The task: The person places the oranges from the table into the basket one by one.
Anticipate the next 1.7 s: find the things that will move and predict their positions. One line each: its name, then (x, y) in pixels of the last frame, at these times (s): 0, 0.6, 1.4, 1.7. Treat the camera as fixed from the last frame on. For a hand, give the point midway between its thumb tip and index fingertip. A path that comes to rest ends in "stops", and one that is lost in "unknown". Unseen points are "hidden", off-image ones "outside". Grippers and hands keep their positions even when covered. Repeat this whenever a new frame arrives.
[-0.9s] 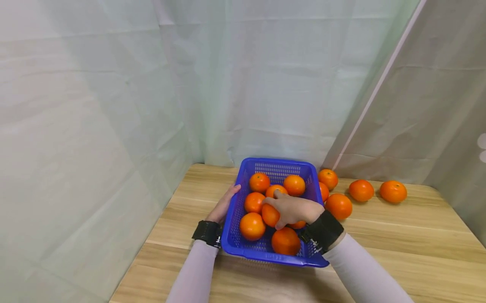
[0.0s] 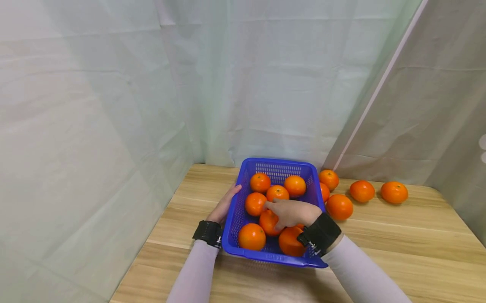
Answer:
right hand: (260, 220) (263, 217) (278, 207) (283, 204)

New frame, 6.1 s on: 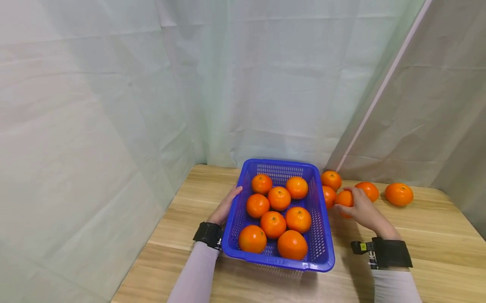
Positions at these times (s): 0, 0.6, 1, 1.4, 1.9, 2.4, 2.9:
orange: (346, 204) (347, 204) (347, 205) (348, 203) (347, 203) (342, 193) (325, 182)
right hand: (333, 197) (333, 199) (333, 198) (334, 198) (334, 198) (329, 189) (313, 179)

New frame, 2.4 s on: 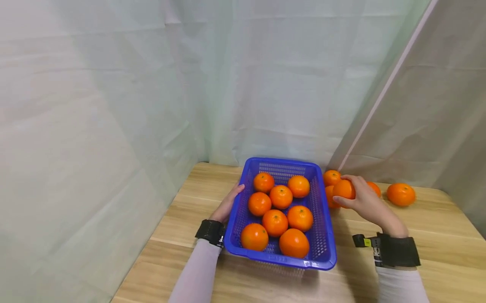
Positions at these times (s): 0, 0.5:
orange: (345, 192) (329, 181)
right hand: (331, 188) (315, 178)

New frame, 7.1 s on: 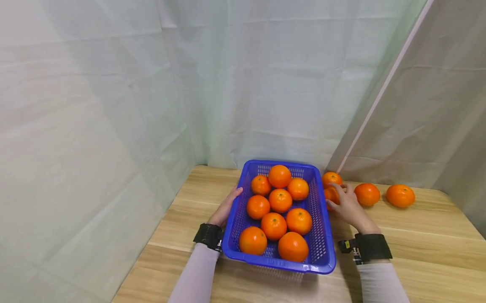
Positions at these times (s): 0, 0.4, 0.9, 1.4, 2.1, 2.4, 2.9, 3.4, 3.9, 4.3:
orange: (333, 199) (332, 199) (332, 199) (333, 199) (338, 193) (338, 191) (338, 189) (339, 187) (333, 186) (320, 185)
right hand: (321, 193) (319, 197) (317, 200) (319, 199) (324, 189) (324, 187) (323, 185) (322, 183) (316, 184) (305, 183)

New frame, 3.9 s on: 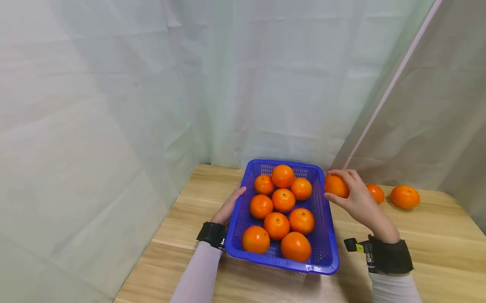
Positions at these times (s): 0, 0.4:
orange: (337, 187) (324, 185)
right hand: (320, 184) (308, 184)

